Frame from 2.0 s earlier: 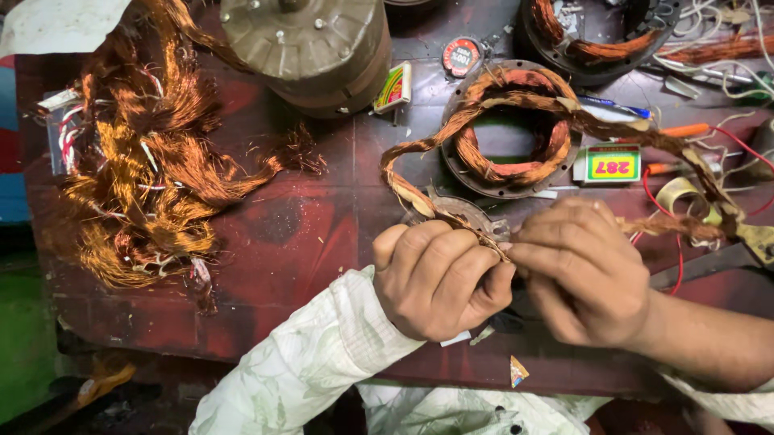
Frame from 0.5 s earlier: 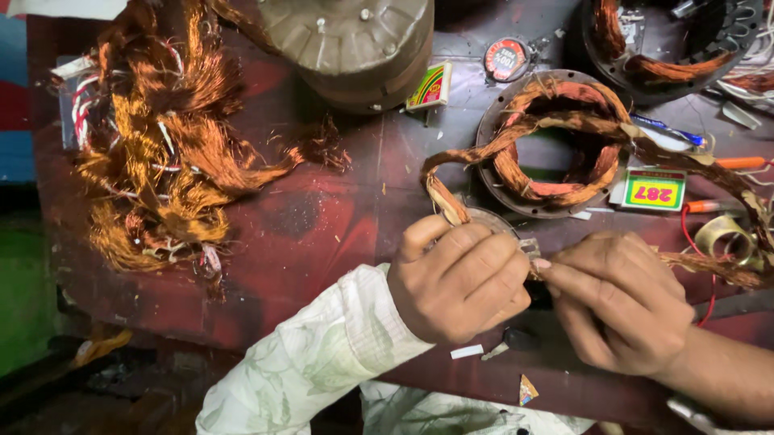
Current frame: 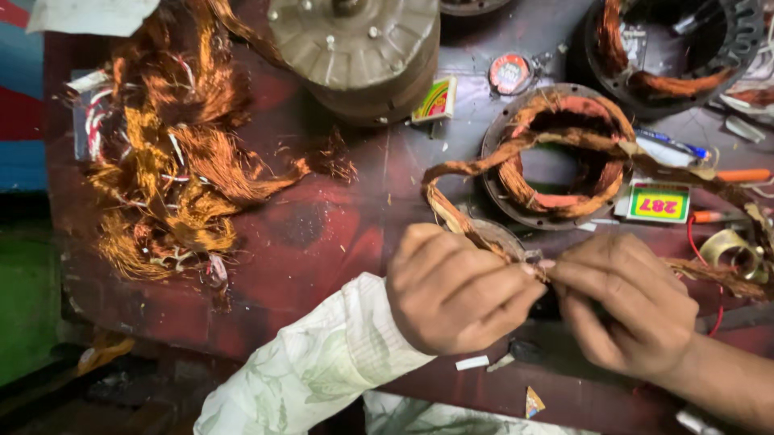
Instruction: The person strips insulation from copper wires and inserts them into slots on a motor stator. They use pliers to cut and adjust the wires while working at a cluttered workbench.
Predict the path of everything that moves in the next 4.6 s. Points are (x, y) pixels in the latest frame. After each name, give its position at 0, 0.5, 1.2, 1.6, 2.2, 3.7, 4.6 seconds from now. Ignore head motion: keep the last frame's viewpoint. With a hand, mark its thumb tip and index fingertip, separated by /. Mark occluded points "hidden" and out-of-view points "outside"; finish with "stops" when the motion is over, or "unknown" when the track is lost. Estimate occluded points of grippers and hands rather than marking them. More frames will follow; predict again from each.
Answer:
long loop of copper winding wire: (602, 199) (601, 188) (609, 195) (606, 193) (626, 204) (605, 204) (623, 203)
left hand: (532, 277)/(523, 268) (526, 257)/(517, 263) (514, 249)/(516, 230) (507, 239)/(517, 220) (447, 177)/(442, 162) (482, 220)/(494, 202) (450, 221)/(497, 206)
right hand: (567, 278)/(558, 257) (548, 276)/(550, 254) (564, 263)/(576, 252) (575, 322)/(557, 311) (555, 366)/(530, 336) (676, 241)/(675, 218) (600, 388)/(564, 384)

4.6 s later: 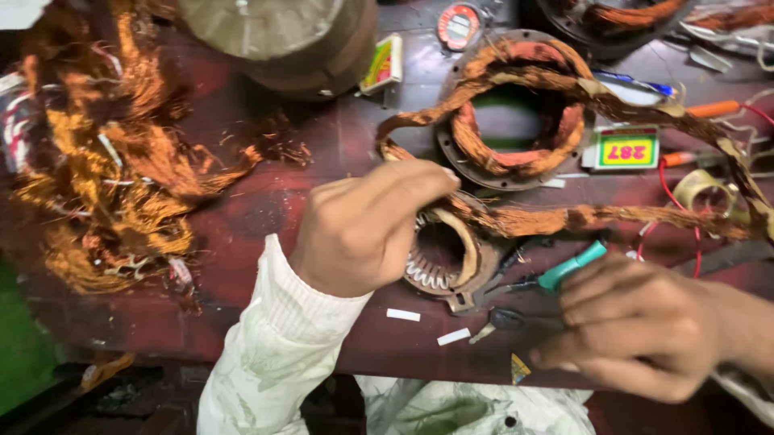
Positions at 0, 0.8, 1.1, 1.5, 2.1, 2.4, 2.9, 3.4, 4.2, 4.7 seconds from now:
long loop of copper winding wire: (574, 157) (547, 154) (533, 161) (547, 181) (576, 181) (572, 174) (574, 162) (574, 156) (567, 156) (566, 159)
left hand: (405, 197)/(445, 176) (395, 146)/(359, 97) (407, 197)/(370, 115) (411, 220)/(389, 105) (404, 216)/(360, 149) (381, 206)/(324, 144) (506, 271)/(484, 226) (490, 255)/(494, 243) (505, 255)/(505, 232) (509, 252)/(503, 224)
right hand: (576, 354)/(540, 353) (552, 220)/(566, 182) (627, 223)/(627, 191) (628, 216)/(591, 190) (602, 230)/(580, 211) (592, 222)/(595, 203) (567, 220)/(596, 191) (550, 225)/(568, 196) (649, 284)/(647, 267) (646, 231)/(669, 204)

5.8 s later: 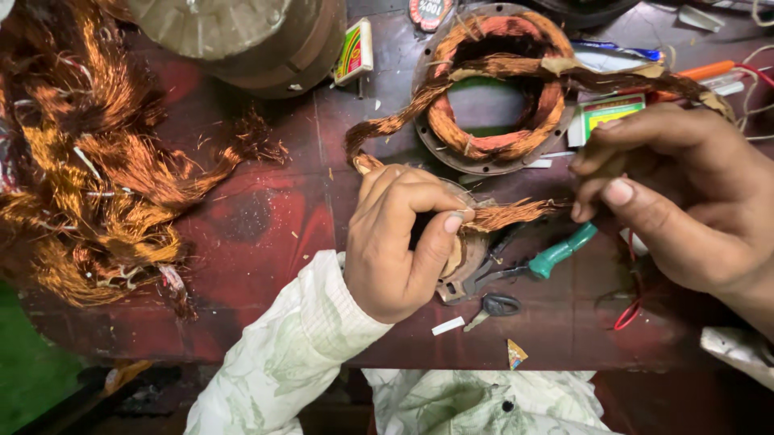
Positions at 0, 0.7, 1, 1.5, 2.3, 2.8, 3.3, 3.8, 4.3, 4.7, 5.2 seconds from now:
long loop of copper winding wire: (550, 140) (543, 140) (550, 136) (551, 140) (555, 146) (547, 146) (551, 144) (556, 141) (572, 130) stops
left hand: (453, 211)/(449, 202) (485, 234)/(474, 209) (482, 246)/(467, 239) (491, 263)/(470, 253) (488, 266)/(461, 265) (479, 269)/(464, 270) (505, 245)/(473, 228) (492, 232)/(480, 215) (480, 247)/(493, 200) (485, 257)/(459, 245) (485, 253)/(485, 233)
right hand: (621, 194)/(618, 137) (641, 207)/(623, 156) (566, 245)/(540, 227) (526, 221)/(521, 194) (551, 229)/(508, 184) (551, 218)/(517, 177) (512, 227)/(522, 211) (549, 237)/(554, 227) (532, 219)/(535, 208) (536, 223)/(544, 210) (555, 210)/(580, 187)

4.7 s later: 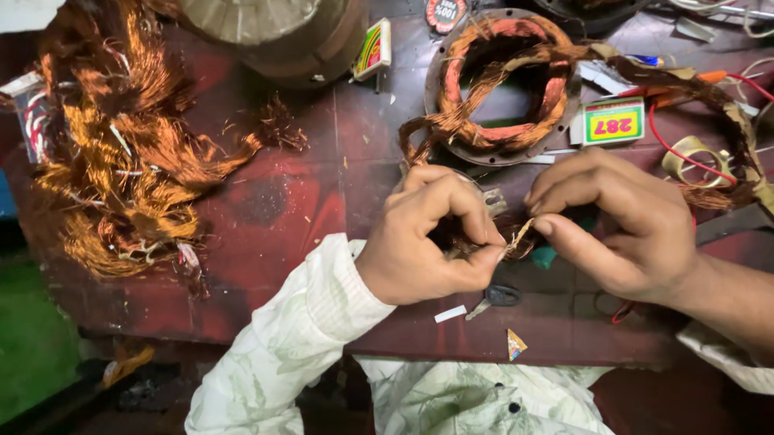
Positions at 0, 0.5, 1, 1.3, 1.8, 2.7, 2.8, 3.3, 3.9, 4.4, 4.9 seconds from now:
left hand: (493, 251)/(469, 237) (494, 246)/(495, 226) (493, 237)/(497, 204) (491, 238)/(498, 197) (492, 235)/(494, 187) (483, 231)/(487, 181) (485, 227)/(491, 190) (479, 228)/(499, 218) (520, 246)/(494, 219) (495, 222)/(491, 220) (486, 213)/(483, 191)
right hand: (543, 221)/(551, 209) (562, 209)/(586, 188) (518, 242)/(529, 226) (510, 230)/(527, 218) (533, 220)/(555, 211) (540, 237)/(530, 221) (546, 245)/(528, 234) (534, 230)/(516, 214) (530, 242)/(525, 180) (531, 241)/(539, 164) (555, 226)/(560, 187)

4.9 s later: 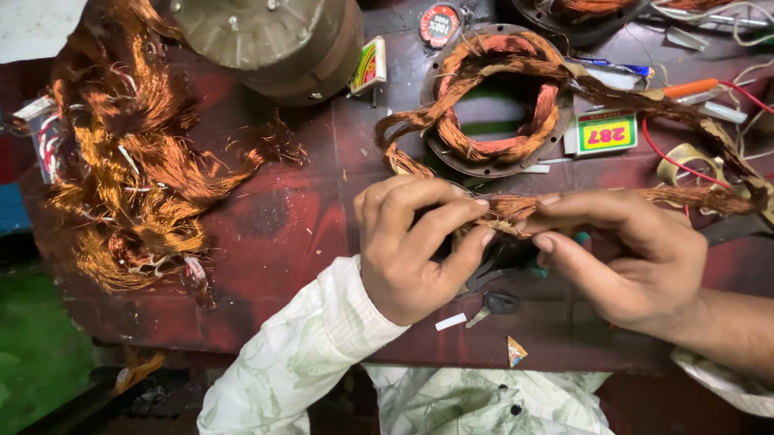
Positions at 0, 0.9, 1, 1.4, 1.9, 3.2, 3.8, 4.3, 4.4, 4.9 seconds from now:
long loop of copper winding wire: (568, 143) (550, 149) (549, 150) (546, 149) (571, 141) (577, 147) (578, 143) (575, 145) (576, 142) (565, 137)
left hand: (481, 227)/(476, 207) (501, 252)/(495, 240) (496, 249)/(491, 247) (488, 260)/(487, 254) (482, 262)/(487, 255) (504, 258)/(505, 249) (507, 264)/(514, 252) (505, 263)/(509, 255) (505, 264)/(509, 253) (480, 231)/(479, 217)
right hand: (551, 238)/(555, 199) (534, 251)/(542, 239) (535, 258)/(537, 245) (535, 247)/(535, 234) (529, 243)/(530, 229) (530, 248)/(535, 237) (535, 236)/(533, 221) (527, 259)/(531, 242) (542, 261)/(552, 245) (641, 237)/(655, 210)

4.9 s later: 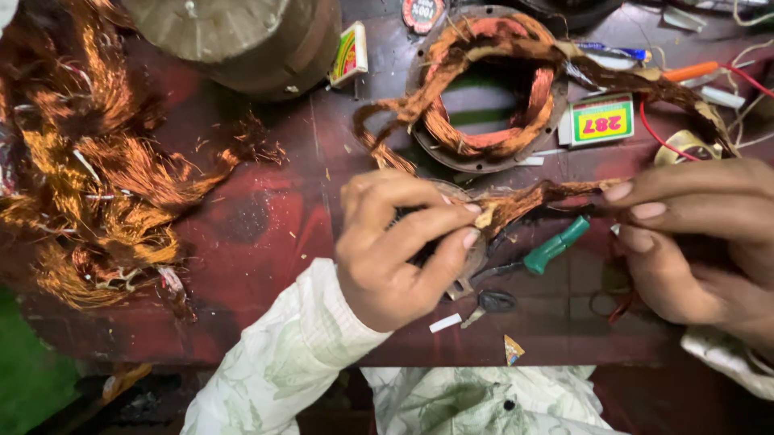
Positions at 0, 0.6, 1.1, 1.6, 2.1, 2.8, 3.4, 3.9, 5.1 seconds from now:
long loop of copper winding wire: (550, 128) (551, 136) (547, 130) (576, 60) (557, 84) (554, 105) stops
left hand: (465, 229)/(464, 215) (445, 221)/(442, 201) (386, 226)/(348, 192) (429, 193)/(422, 158) (425, 230)/(431, 203) (408, 216)/(407, 200) (400, 210)/(394, 192) (416, 231)/(396, 196) (394, 215)/(395, 205)
right hand: (628, 228)/(642, 200) (526, 217)/(554, 169) (647, 198)/(653, 157) (705, 99)/(703, 84) (636, 147)/(658, 91) (574, 255)/(541, 244) (494, 276)/(443, 263) (495, 280)/(445, 264) (499, 287)/(444, 267)

